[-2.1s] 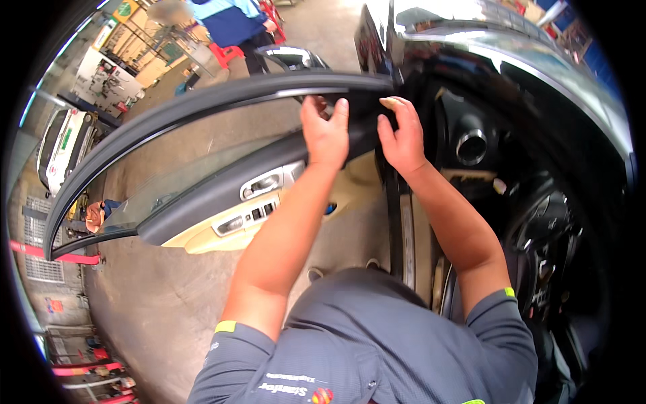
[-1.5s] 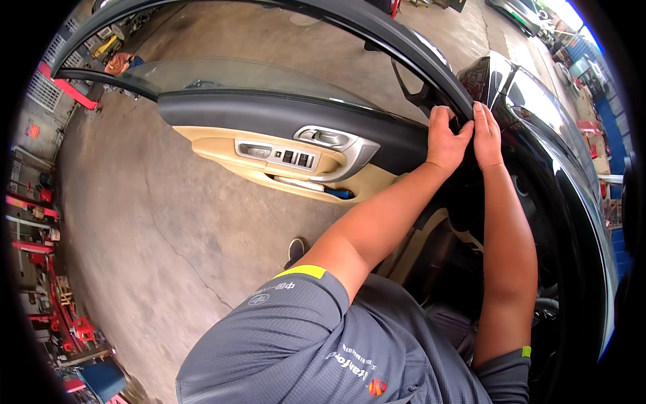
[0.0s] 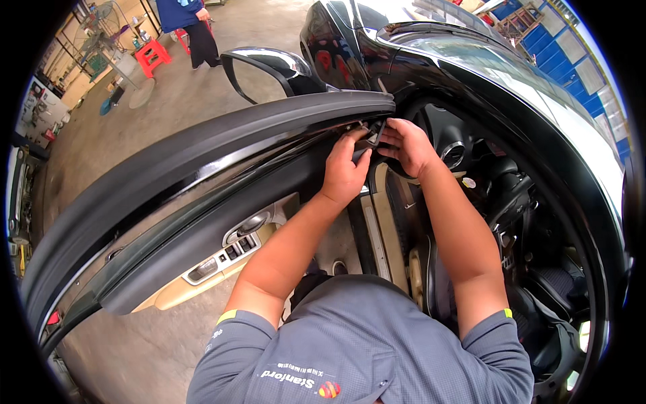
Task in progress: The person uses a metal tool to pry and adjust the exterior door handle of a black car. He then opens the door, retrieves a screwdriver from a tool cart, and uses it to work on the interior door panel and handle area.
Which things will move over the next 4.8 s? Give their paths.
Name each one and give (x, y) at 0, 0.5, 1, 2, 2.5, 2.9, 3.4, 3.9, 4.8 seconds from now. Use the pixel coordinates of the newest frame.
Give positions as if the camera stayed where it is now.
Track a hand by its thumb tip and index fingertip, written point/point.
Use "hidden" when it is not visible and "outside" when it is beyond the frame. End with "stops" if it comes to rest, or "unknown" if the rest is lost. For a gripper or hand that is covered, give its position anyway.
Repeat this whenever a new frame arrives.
black triangular mirror trim cover: (372, 139) (377, 140) (380, 165) (458, 153) hidden hidden hidden hidden hidden
left hand: (368, 148)/(363, 129) (371, 146)/(370, 131) (367, 160)/(382, 151) (363, 159)/(369, 155) (362, 165)/(367, 161) (284, 293)/(282, 289) (293, 306)/(287, 303) (289, 325)/(286, 322) (290, 380)/(291, 379)
right hand: (390, 118)/(382, 122) (388, 118)/(377, 126) (388, 149)/(383, 149) (470, 150)/(465, 152) (443, 85)/(440, 85) (444, 89)/(443, 87) (443, 97)/(445, 92) (446, 117)/(445, 111) (345, 280)/(344, 271)

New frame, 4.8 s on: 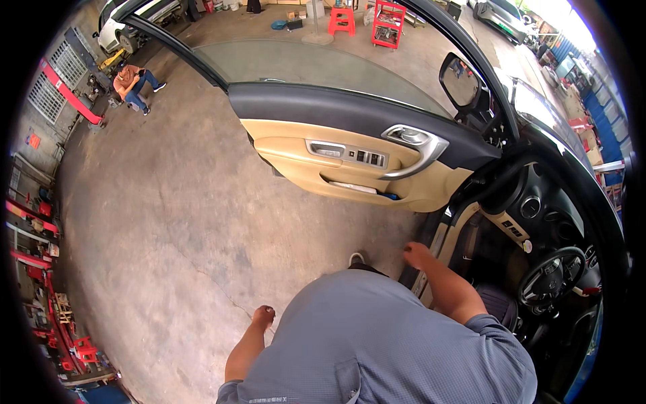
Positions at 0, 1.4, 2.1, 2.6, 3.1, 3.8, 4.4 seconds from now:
left hand: (272, 310)/(272, 311) (206, 282)/(206, 280) (192, 255)/(194, 256) (160, 223)/(161, 223) (166, 218)/(167, 218) (199, 120)/(200, 122) (245, 66)/(246, 67)
right hand: (406, 254)/(407, 249) (312, 225)/(314, 224) (253, 174)/(256, 173) (281, 182)/(283, 184) (236, 157)/(240, 159) (260, 89)/(261, 91) (299, 130)/(301, 133)

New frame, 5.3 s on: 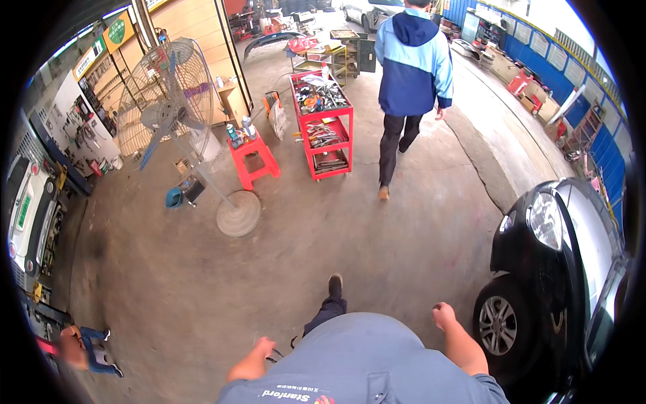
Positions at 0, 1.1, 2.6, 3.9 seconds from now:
orange and blue power tool: (306, 104) (306, 104) (291, 84) hidden
left hand: (274, 343)/(273, 342) (336, 196)/(332, 199) (292, 83)/(289, 87) (310, 105)/(310, 109)
right hand: (435, 313)/(433, 311) (458, 184)/(457, 187) (414, 122)/(416, 125) (421, 126)/(423, 130)

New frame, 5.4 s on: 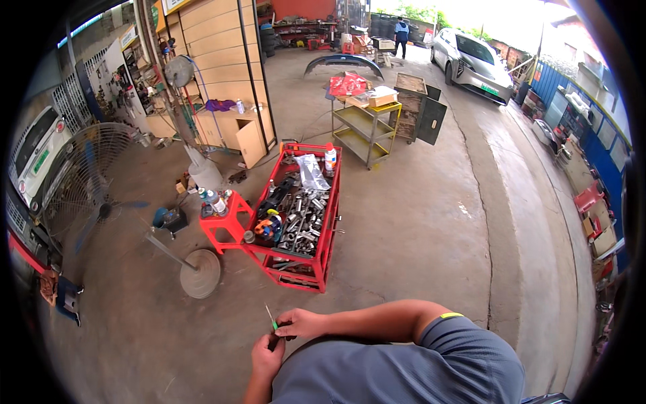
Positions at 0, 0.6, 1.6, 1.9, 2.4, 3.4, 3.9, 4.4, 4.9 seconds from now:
small green-handled screwdriver: (275, 324) (222, 356) (138, 374) (135, 400) hidden hidden hidden hidden hidden
left hand: (282, 341)/(277, 342) outside outside outside outside unknown
right hand: (276, 333)/(278, 334) (223, 363)/(227, 360) (137, 373)/(137, 371) (135, 399)/(136, 399) unknown

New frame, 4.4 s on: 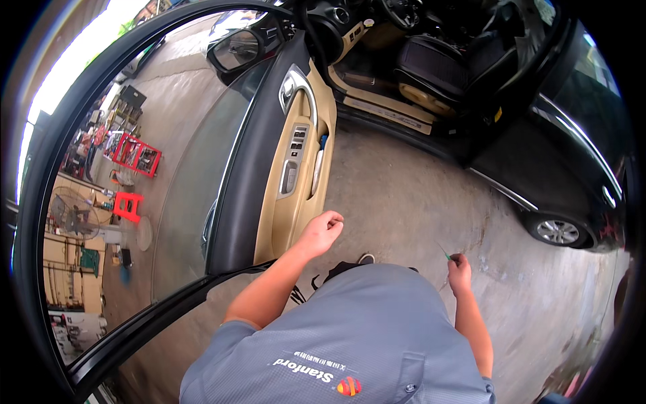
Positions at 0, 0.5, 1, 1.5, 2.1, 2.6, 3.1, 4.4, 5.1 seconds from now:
small green-handled screwdriver: (449, 258) (443, 142) (306, 88) (297, 98) (293, 97) (293, 96) (290, 91) hidden hidden
left hand: (342, 226)/(341, 221) (368, 184)/(363, 182) (305, 109)/(303, 113) (288, 101)/(291, 105) (286, 98)/(290, 101) (286, 99)/(289, 102) (287, 102)/(283, 104) (298, 118)/(279, 112) (300, 114)/(279, 112)
right hand: (451, 262)/(451, 258) (441, 146)/(441, 143) (309, 90)/(309, 89) (300, 102)/(300, 98) (297, 102)/(298, 98) (298, 100)/(300, 98) (288, 84)/(289, 85) (288, 93)/(289, 92) (300, 99)/(298, 96)

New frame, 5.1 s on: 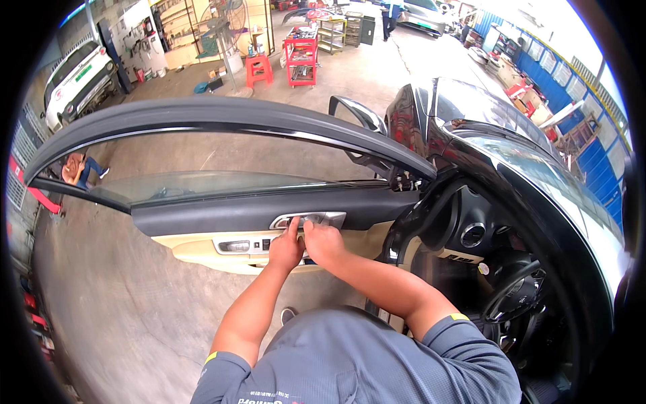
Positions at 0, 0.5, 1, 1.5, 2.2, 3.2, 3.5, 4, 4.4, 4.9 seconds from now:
small green-handled screwdriver: hidden hidden (310, 227) (321, 228) (345, 239) (301, 263) (255, 246) (250, 246) (236, 247) (234, 245)
small dark screw cover cap: hidden hidden hidden (305, 222) (313, 215) (257, 309) (230, 311) (200, 318) (202, 308) hidden
left hand: (302, 239)/(295, 216) (305, 239)/(297, 214) (306, 239)/(299, 220) (310, 229)/(300, 220) (314, 214)/(308, 221) (255, 302)/(257, 302) (227, 304)/(230, 303) (198, 310)/(200, 310) (200, 300)/(202, 300) (199, 314)/(201, 314)
right hand: (309, 236)/(312, 233) (314, 233)/(317, 230) (308, 232)/(314, 229) (318, 230)/(322, 226) (341, 242)/(343, 237) (301, 267)/(299, 260) (255, 248)/(257, 245) (252, 250)/(253, 246) (237, 250)/(239, 247) (235, 247)/(239, 243)

